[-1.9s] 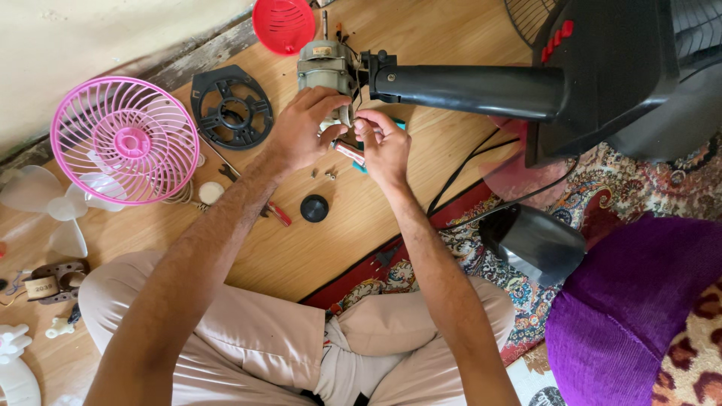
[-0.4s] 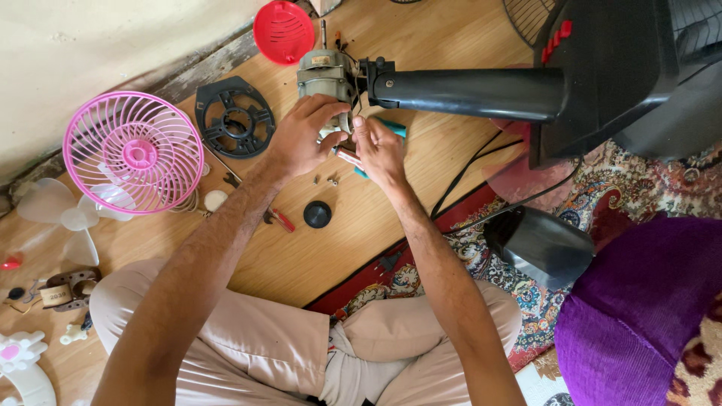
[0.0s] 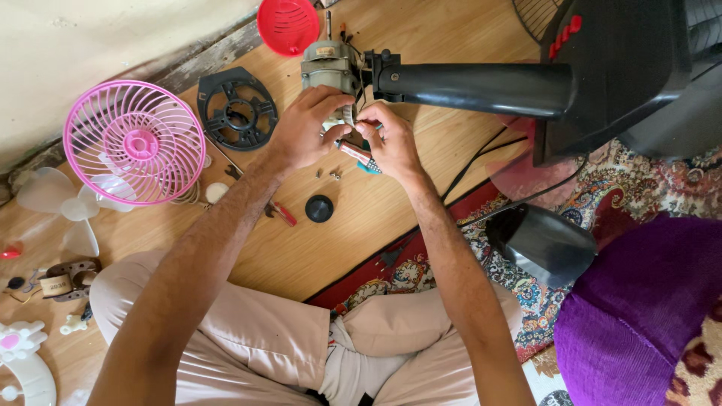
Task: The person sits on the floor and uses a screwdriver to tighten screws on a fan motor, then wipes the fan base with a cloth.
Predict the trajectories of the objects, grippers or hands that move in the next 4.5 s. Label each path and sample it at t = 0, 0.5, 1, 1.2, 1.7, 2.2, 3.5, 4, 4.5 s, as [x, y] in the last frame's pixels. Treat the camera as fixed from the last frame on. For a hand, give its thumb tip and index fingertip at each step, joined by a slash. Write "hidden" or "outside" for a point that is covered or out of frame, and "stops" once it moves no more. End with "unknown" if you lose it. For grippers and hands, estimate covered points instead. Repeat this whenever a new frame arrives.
left hand: [348, 131]/[351, 101] [348, 132]/[352, 101] [350, 130]/[352, 99] [350, 130]/[353, 99] [352, 132]/[356, 97] [357, 128]/[357, 102] [346, 129]/[357, 97] [345, 113]/[353, 79] [346, 98]/[352, 63]
right hand: [358, 126]/[361, 120] [359, 119]/[360, 119] [368, 125]/[364, 118] [374, 120]/[371, 108] [368, 111]/[362, 111] [364, 109]/[361, 105] [361, 110]/[363, 105] [362, 87]/[363, 85] [361, 83]/[364, 81]

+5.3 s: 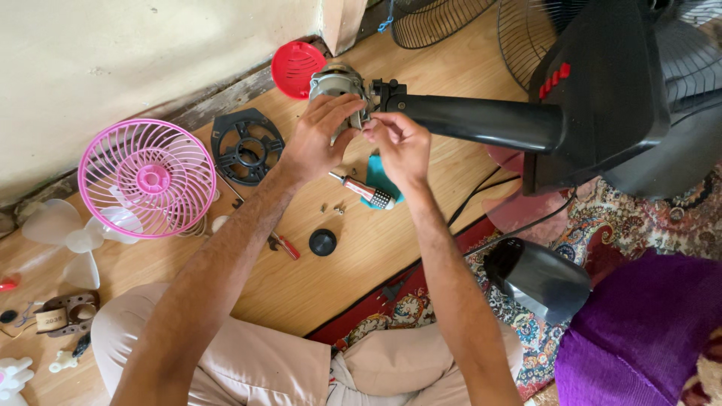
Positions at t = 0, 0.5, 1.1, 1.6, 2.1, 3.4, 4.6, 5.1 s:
left hand: [355, 133]/[360, 102] [353, 131]/[360, 99] [358, 124]/[365, 91] [359, 124]/[366, 89] [361, 123]/[368, 89] [361, 114]/[365, 77] [362, 100]/[366, 66] [361, 102]/[366, 66]
right hand: [374, 122]/[371, 116] [372, 121]/[371, 115] [375, 107]/[375, 107] [375, 102]/[381, 109] [376, 94]/[382, 100] [379, 101]/[376, 93] [380, 71]/[375, 92] [377, 64]/[374, 107]

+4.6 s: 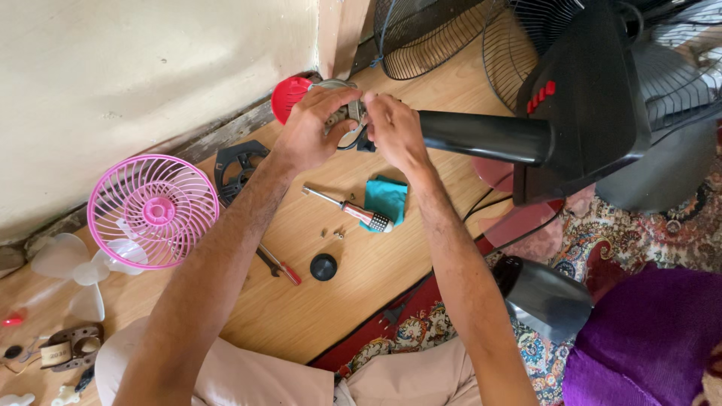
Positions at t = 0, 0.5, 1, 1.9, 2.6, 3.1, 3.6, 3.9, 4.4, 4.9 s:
black fan stand with exposed motor: [491, 136] [489, 135] [488, 135] [545, 135] [486, 136] stops
stars-and-stripes screwdriver: [355, 211] [355, 211] [356, 209] [442, 120] [452, 100] [449, 97] [445, 83] [447, 82] [451, 78] [443, 84]
left hand: [354, 125]/[356, 94] [353, 127]/[356, 94] [352, 125]/[367, 105] [353, 110]/[365, 85] [356, 108]/[367, 89] [358, 105]/[367, 85] [354, 105]/[362, 84] [353, 106]/[360, 79] [354, 101]/[356, 69] [351, 104]/[354, 74]
right hand: [370, 98]/[367, 117] [368, 91]/[367, 131] [359, 205]/[368, 186] [451, 132]/[454, 108] [463, 112]/[464, 87] [463, 98]/[466, 84] [478, 69]/[477, 73] [468, 90]/[482, 65] [473, 77]/[482, 55] [470, 84]/[486, 62]

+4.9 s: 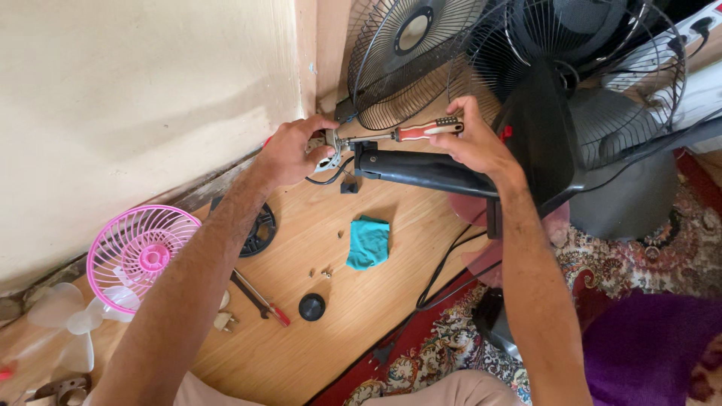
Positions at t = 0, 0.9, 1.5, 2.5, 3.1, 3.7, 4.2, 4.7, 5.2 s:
right hand: [435, 132]/[448, 114] [435, 127]/[435, 126] [430, 133]/[432, 122] [427, 129]/[440, 124] [430, 125]/[432, 136] [426, 149]/[430, 131] [430, 145]/[440, 121] [433, 128]/[435, 129] [422, 142]/[432, 119]

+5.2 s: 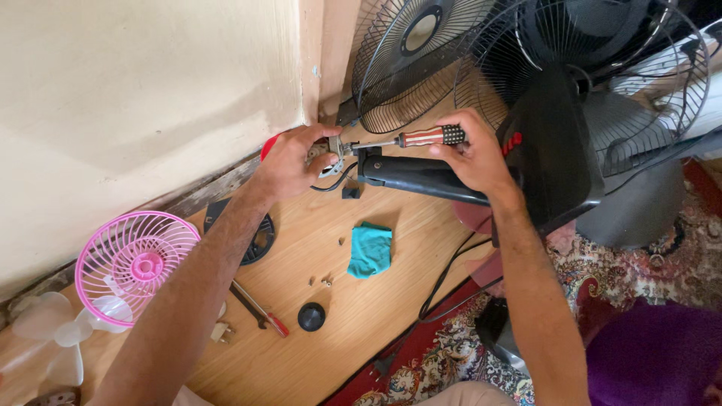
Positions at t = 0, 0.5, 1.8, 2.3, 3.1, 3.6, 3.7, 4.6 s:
black fan stand with exposed motor: [453, 182] [456, 181] [454, 182] [460, 184] [454, 187] [467, 180] stops
stars-and-stripes screwdriver: [414, 139] [412, 143] [410, 142] [412, 140] [410, 152] [367, 235] [359, 232] [352, 227]
right hand: [429, 148]/[440, 124] [431, 135]/[433, 136] [429, 146]/[438, 129] [430, 137]/[434, 129] [430, 139]/[428, 155] [382, 237]/[385, 227] [371, 237]/[376, 225] [385, 203]/[394, 177]

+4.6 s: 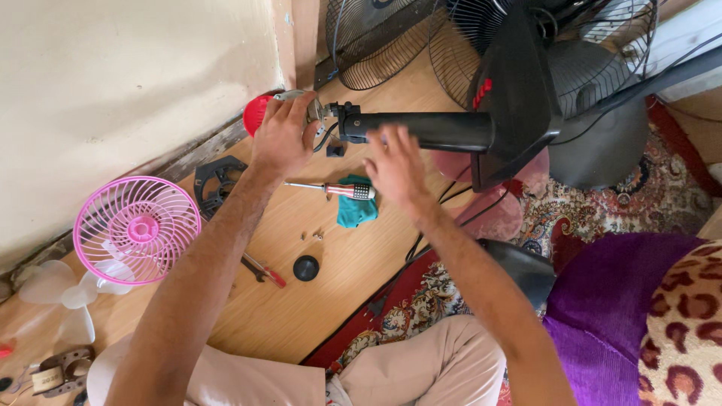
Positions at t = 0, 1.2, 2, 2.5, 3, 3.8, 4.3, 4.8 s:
black fan stand with exposed motor: [441, 131] [490, 140] [485, 188] [450, 203] [409, 147] [404, 154] [397, 156] [400, 160]
left hand: [316, 125]/[311, 94] [275, 128]/[241, 124] [291, 172]/[192, 69] [318, 184]/[216, 9] [375, 146]/outside [440, 105]/outside [444, 67]/outside [437, 134]/outside
right hand: [366, 164]/[372, 137] [404, 149]/[409, 110] [387, 161]/[404, 122] [371, 167]/[399, 131] [354, 141]/[399, 105] [365, 122]/[407, 93] [361, 124]/[404, 83] [367, 130]/[404, 89]

